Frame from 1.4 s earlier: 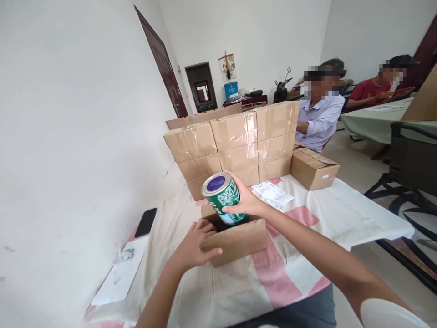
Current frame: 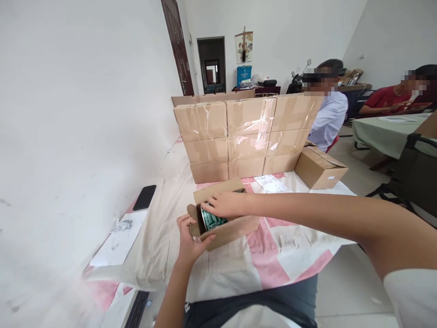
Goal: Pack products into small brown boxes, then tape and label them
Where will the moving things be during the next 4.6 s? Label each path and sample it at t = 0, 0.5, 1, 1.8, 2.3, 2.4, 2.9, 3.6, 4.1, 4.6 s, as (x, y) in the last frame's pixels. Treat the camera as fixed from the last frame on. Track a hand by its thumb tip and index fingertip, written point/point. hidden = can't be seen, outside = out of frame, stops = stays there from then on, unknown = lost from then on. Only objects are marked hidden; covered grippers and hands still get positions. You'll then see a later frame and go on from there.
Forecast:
small brown cardboard box: (224, 219) (223, 219) (226, 216) (229, 220) (227, 217) (227, 216) (226, 217) (231, 213) stops
left hand: (212, 231)/(195, 222) (211, 234)/(196, 222) (213, 229)/(205, 213) (205, 231)/(213, 219) (203, 215)/(197, 200) (202, 215)/(195, 198) (201, 216)/(200, 202) (226, 218)/(228, 205) (233, 222)/(229, 204) (233, 222)/(230, 203)
right hand: (217, 209)/(203, 206) (215, 226)/(203, 219) unknown

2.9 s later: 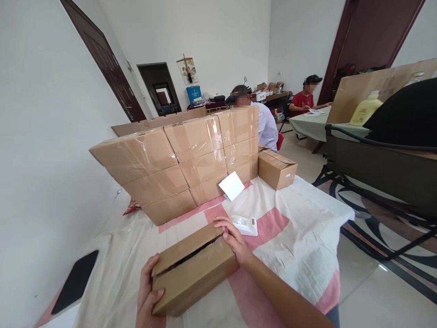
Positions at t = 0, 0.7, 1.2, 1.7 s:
small brown cardboard box: (194, 268) (199, 260) stops
left hand: (159, 283)/(156, 259) (194, 272)/(194, 249) (203, 273)/(195, 247) (203, 273)/(194, 246)
right hand: (223, 232)/(215, 226) (226, 231)/(216, 230) (240, 215)/(233, 215) (246, 213)/(249, 221)

